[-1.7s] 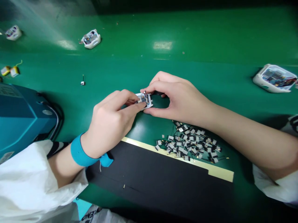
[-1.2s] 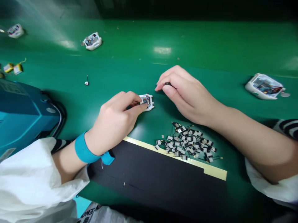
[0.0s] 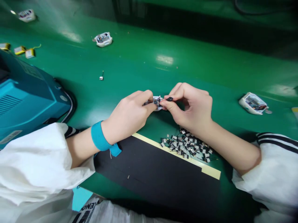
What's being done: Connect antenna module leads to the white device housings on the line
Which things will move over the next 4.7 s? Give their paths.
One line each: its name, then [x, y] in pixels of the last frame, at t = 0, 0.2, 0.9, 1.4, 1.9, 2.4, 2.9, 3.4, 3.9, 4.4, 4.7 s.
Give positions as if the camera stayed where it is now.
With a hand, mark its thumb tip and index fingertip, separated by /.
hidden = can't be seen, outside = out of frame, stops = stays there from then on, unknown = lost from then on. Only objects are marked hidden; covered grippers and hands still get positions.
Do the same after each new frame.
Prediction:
white device housing with circuit board: [156, 103] [157, 103] [162, 107] [160, 105] [161, 107] [162, 104] [155, 103] [155, 102] [149, 96] [144, 46] [144, 43]
black plastic pry tool: [169, 99] [172, 91] hidden hidden hidden hidden hidden hidden hidden hidden hidden
left hand: [153, 106]/[154, 109] [152, 109]/[158, 108] [162, 115]/[175, 84] [161, 115]/[167, 79] [162, 116]/[164, 80] [163, 114]/[163, 80] [159, 112]/[158, 85] [158, 112]/[155, 84] [158, 109]/[155, 84] [152, 55]/[144, 29] [160, 69]/[166, 60]
right hand: [162, 101]/[173, 106] [168, 92]/[179, 95] [168, 111]/[168, 107] [166, 103]/[167, 105] [168, 101]/[157, 103] [164, 97]/[160, 99] [162, 101]/[156, 99] [156, 97]/[155, 98] [149, 100]/[146, 100] [292, 75]/[274, 64] [265, 75]/[256, 67]

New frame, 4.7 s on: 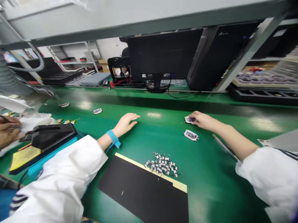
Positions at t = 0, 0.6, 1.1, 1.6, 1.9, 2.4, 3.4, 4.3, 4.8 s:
white device housing with circuit board: [124, 117] [109, 114] stops
white device housing with circuit board: [190, 120] [140, 132] [144, 129] [145, 130] [146, 132] [147, 135] [150, 138] stops
left hand: [139, 125]/[141, 121] [143, 160]/[146, 158] [146, 139]/[148, 139] [146, 140]/[148, 140] [148, 141]/[150, 142] [148, 141]/[150, 144] [150, 143]/[149, 144] stops
right hand: [191, 122]/[186, 119] [145, 142]/[143, 133] [147, 142]/[144, 134] [148, 143]/[144, 135] [150, 145]/[147, 136] [151, 145]/[148, 138] stops

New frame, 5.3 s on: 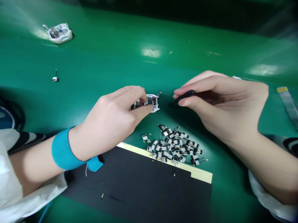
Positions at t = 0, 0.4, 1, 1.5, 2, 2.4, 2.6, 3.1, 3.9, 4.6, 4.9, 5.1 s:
white device housing with circuit board: [150, 103] [150, 103] [150, 105] [149, 108] [144, 114] [149, 115] [149, 113] [147, 111] [146, 108] [142, 108] [142, 107] [142, 106]
black plastic pry tool: [183, 97] [167, 102] [165, 107] hidden hidden hidden hidden hidden hidden hidden hidden hidden
left hand: [149, 111]/[150, 109] [145, 109]/[146, 111] [145, 110]/[146, 112] [144, 114]/[149, 111] [142, 111]/[151, 92] [141, 119]/[166, 80] [151, 120]/[162, 80] [151, 121]/[159, 79] [149, 117]/[150, 71] [149, 119]/[147, 77] [149, 118]/[144, 79] [148, 118]/[145, 81]
right hand: [180, 100]/[177, 98] [162, 105]/[168, 107] [156, 108]/[174, 116] unknown

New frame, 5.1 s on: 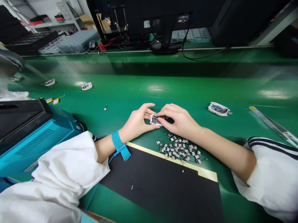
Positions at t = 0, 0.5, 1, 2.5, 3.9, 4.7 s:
white device housing with circuit board: [156, 120] [155, 120] [149, 104] [128, 92] stops
white device housing with circuit board: [219, 110] [219, 110] [223, 109] [158, 121] [161, 121] [161, 121]
left hand: [160, 128]/[156, 107] [159, 127]/[157, 107] [155, 109]/[153, 93] [158, 126]/[162, 125] [160, 125]/[158, 125] [161, 124]/[156, 125]
right hand: [159, 118]/[156, 117] [154, 118]/[154, 116] [209, 115]/[214, 101] [160, 129]/[154, 118] [161, 126]/[157, 119] [161, 126]/[156, 118]

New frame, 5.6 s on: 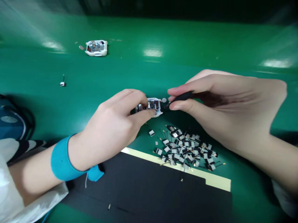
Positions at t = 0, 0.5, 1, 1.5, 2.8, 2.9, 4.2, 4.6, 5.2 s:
white device housing with circuit board: [153, 108] [152, 107] [154, 109] [153, 108] [156, 108] [156, 108] [153, 109] [153, 108] [151, 102]
black plastic pry tool: [181, 98] [169, 109] [171, 106] [171, 105] [191, 98] [190, 99] [173, 105] [171, 103] [199, 86]
left hand: [149, 113]/[154, 115] [148, 112]/[144, 119] [148, 113]/[146, 118] [147, 112]/[149, 116] [150, 114]/[156, 112] [150, 114]/[154, 112] [149, 113]/[149, 118] [149, 114]/[152, 114] [144, 111]/[156, 81]
right hand: [174, 103]/[171, 99] [164, 104]/[162, 109] [162, 106]/[163, 114] [158, 109]/[167, 113] [178, 107]/[177, 101] [177, 108]/[177, 101] [163, 109]/[174, 117] [161, 105]/[175, 113] [183, 88]/[185, 97]

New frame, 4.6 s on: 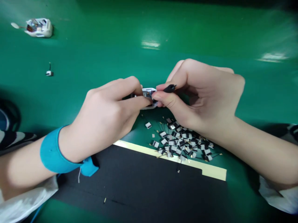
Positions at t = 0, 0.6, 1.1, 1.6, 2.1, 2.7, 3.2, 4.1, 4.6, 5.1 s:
white device housing with circuit board: [149, 98] [146, 90] [135, 97] [128, 89] [131, 86] [131, 81] [130, 84] [128, 89] [127, 85] [129, 83]
black plastic pry tool: [168, 90] [197, 71] hidden hidden hidden hidden hidden hidden hidden hidden
left hand: [145, 104]/[147, 104] [139, 100]/[152, 66] [135, 104]/[154, 57] [137, 105]/[131, 43] [137, 100]/[126, 39] [139, 99]/[122, 41] [138, 101]/[124, 60] [137, 103]/[124, 70] [137, 103]/[124, 71] [136, 96]/[125, 62]
right hand: [156, 93]/[171, 101] [180, 74]/[182, 84] [139, 102]/[140, 98] [134, 81]/[134, 83] [130, 77]/[126, 79] [128, 66]/[129, 71] [129, 69]/[132, 77] [129, 78]/[132, 81] [127, 81]/[130, 82] [140, 61]/[129, 67]

